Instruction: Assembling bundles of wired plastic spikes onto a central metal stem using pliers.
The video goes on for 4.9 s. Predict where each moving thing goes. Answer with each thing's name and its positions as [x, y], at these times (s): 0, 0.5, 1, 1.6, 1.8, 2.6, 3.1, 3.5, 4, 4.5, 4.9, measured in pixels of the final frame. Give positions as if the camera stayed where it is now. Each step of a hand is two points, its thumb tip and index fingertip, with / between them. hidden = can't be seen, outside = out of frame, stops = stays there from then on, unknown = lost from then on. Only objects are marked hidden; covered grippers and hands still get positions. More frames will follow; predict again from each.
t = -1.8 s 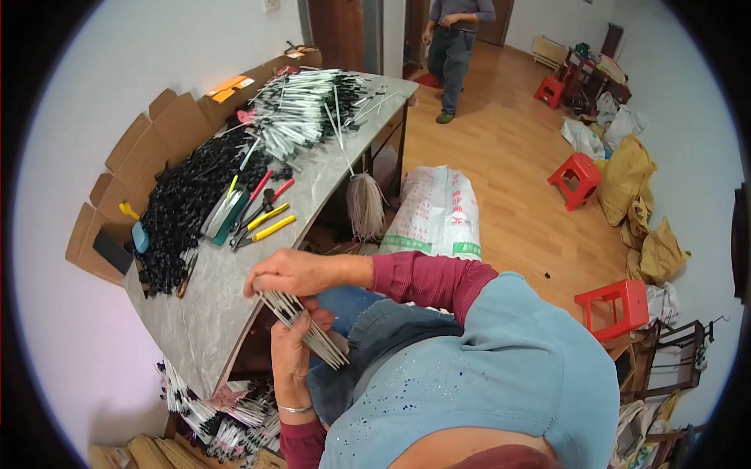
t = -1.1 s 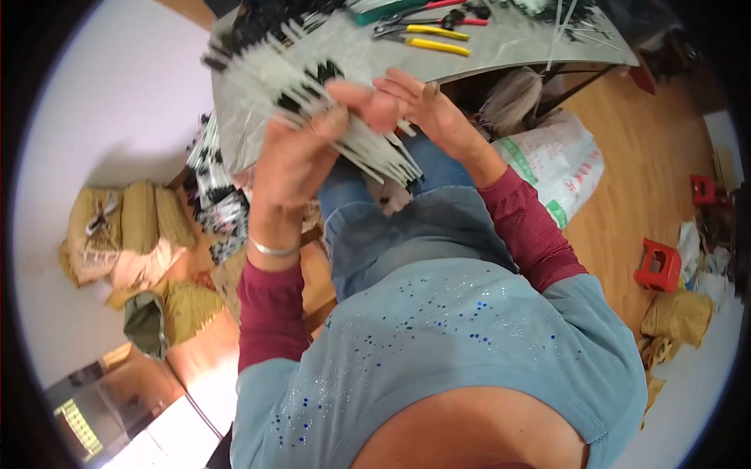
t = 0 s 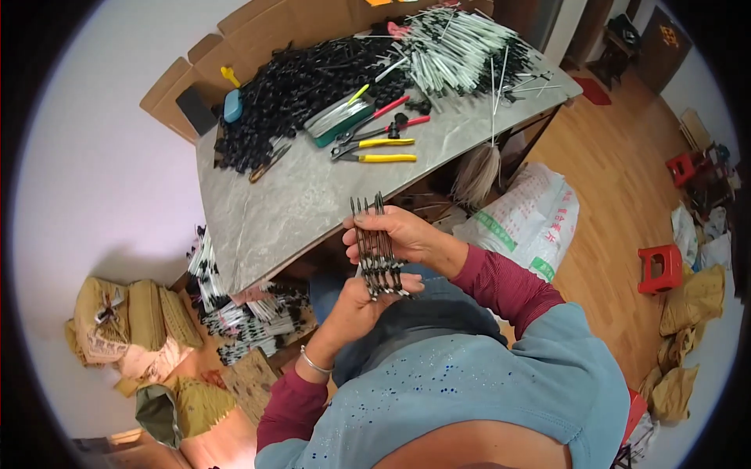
bundle of white spikes with black tips: [378, 256] [345, 267] [341, 270] [346, 269] [367, 242] [413, 273] [332, 310] [376, 250] [381, 261] [353, 301] [361, 293]
single hinged white spike: hidden hidden [462, 26] [491, 116] [441, 226] [432, 263] hidden hidden hidden hidden hidden
white woven sack with red and green print: [526, 220] [526, 220] [526, 220] [526, 220] [526, 220] [550, 233] [565, 230] [568, 206] [533, 247] stops
left hand: [411, 304]/[422, 298] [377, 289]/[386, 277] [369, 280]/[376, 269] [359, 265]/[367, 254] [367, 236]/[373, 223] [405, 260]/[406, 266] [309, 286]/[319, 297] [357, 230]/[367, 245] [382, 260]/[382, 251] [371, 311]/[372, 297] [375, 308]/[377, 294]
right hand: [371, 224]/[351, 237] [448, 58]/[450, 59] [463, 44]/[469, 45] [501, 90]/[489, 96] [455, 189]/[442, 196] [545, 283]/[535, 289] [599, 228]/[605, 226] [561, 272]/[560, 262] [487, 295]/[482, 299] [467, 289]/[462, 285] [482, 316]/[484, 315]

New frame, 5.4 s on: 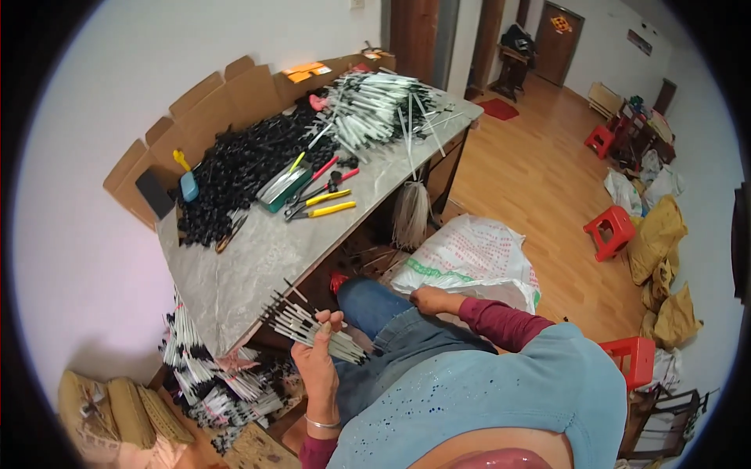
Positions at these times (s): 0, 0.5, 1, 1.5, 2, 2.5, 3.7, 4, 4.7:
bundle of white spikes with black tips: [315, 331] [265, 316] [234, 298] [335, 353] [309, 303] [359, 322] [305, 303] [295, 298] [290, 300]
left hand: [335, 338]/[335, 327] [281, 308]/[283, 287] [220, 266]/[227, 246] [363, 365]/[370, 348] [341, 319]/[346, 301] [365, 342]/[370, 330] [325, 300]/[329, 289] [308, 289]/[310, 281] [306, 285]/[307, 279]
right hand: [423, 316]/[422, 315] [310, 247]/[283, 267] [319, 308]/[285, 348] [316, 245]/[275, 297] [289, 236]/[285, 218] [346, 258]/[339, 281] [276, 297]/[256, 283] [282, 198]/[282, 195] [287, 196]/[285, 195]

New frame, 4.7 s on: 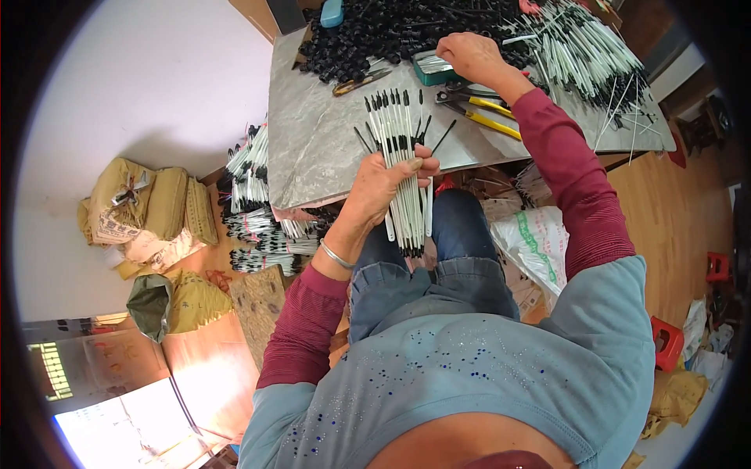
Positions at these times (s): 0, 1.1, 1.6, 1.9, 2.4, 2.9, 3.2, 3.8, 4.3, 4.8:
thin metal wire: [437, 56] [422, 96] [418, 95] [413, 96] [408, 98] [402, 99] [403, 98] [400, 99] [393, 98] [391, 99]
right hand: [454, 60]/[452, 58] [444, 106]/[431, 95] [445, 101]/[436, 93] [437, 101]/[426, 91] [436, 99]/[416, 93] [429, 104]/[402, 95] [433, 109]/[400, 96] [427, 106]/[401, 100] [421, 103]/[403, 94] [417, 102]/[401, 94]

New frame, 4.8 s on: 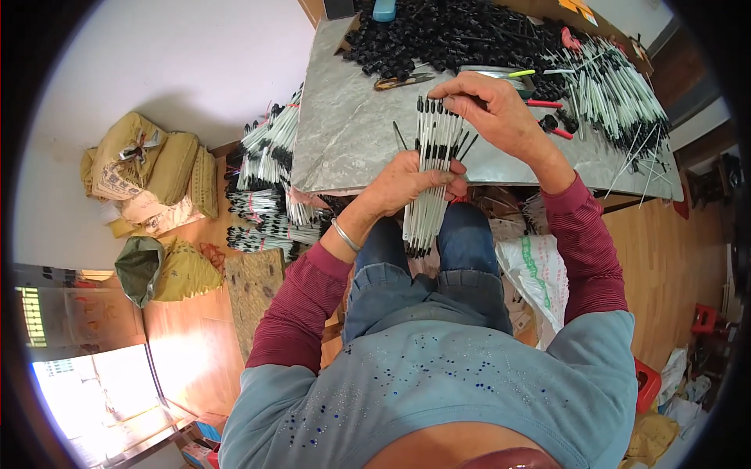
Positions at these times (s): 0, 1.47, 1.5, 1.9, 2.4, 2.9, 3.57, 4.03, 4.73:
thin metal wire: hidden [481, 68] [480, 70] [485, 38] [478, 128] [461, 124] [461, 123] [465, 124] [459, 124]
left hand: [458, 183]/[469, 178] [449, 191]/[463, 184] stops
right hand: [459, 110]/[444, 99] [495, 81]/[496, 78] [495, 81]/[496, 79] [501, 77]/[501, 74] [490, 139]/[493, 132] [472, 133]/[480, 126] [473, 134]/[478, 129] [480, 130]/[486, 126] [474, 133]/[476, 128]

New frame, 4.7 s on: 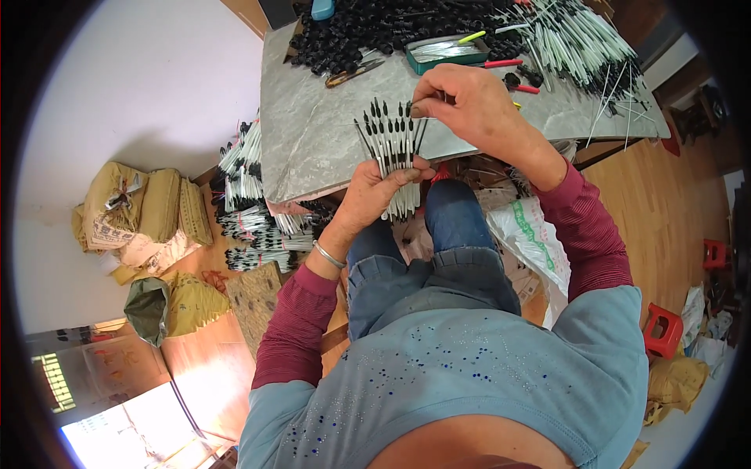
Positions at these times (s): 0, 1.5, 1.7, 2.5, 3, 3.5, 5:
thin metal wire: [415, 107] [398, 108] [395, 107] [389, 110] [390, 112] [387, 114] [381, 107]
right hand: [433, 112]/[434, 107] [420, 112]/[417, 104] [417, 113]/[414, 104] [410, 114]/[414, 110] [416, 116]/[411, 110] [411, 120]/[407, 111] [409, 117]/[402, 108]

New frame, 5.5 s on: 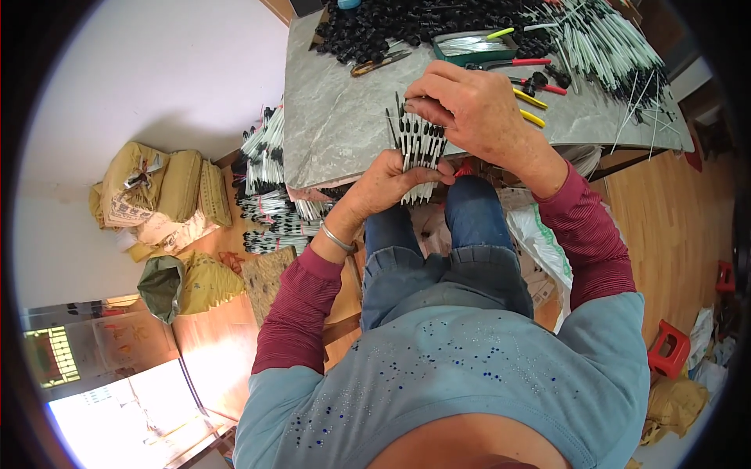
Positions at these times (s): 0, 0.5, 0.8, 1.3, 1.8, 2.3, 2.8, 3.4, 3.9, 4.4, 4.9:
thin metal wire: [408, 103] [413, 101] [407, 102] [386, 110] [383, 112] [380, 112] [386, 111] [396, 105] [384, 109] [373, 113] [367, 114]
left hand: [446, 186]/[457, 186] [441, 181]/[456, 179] [440, 178]/[451, 172] [442, 179]/[453, 172] [440, 178]/[455, 170] [441, 174]/[456, 167] [446, 178]/[458, 173] [449, 181]/[464, 179] [437, 184]/[450, 180] stops
right hand: [429, 115]/[428, 106] [439, 113]/[429, 100] [440, 112]/[427, 99] [440, 115]/[423, 101] [442, 114]/[421, 100] [444, 113]/[420, 99] [438, 112]/[420, 99] [440, 107]/[428, 97] [422, 118]/[422, 110] [425, 106]/[412, 98] [418, 110]/[409, 101]

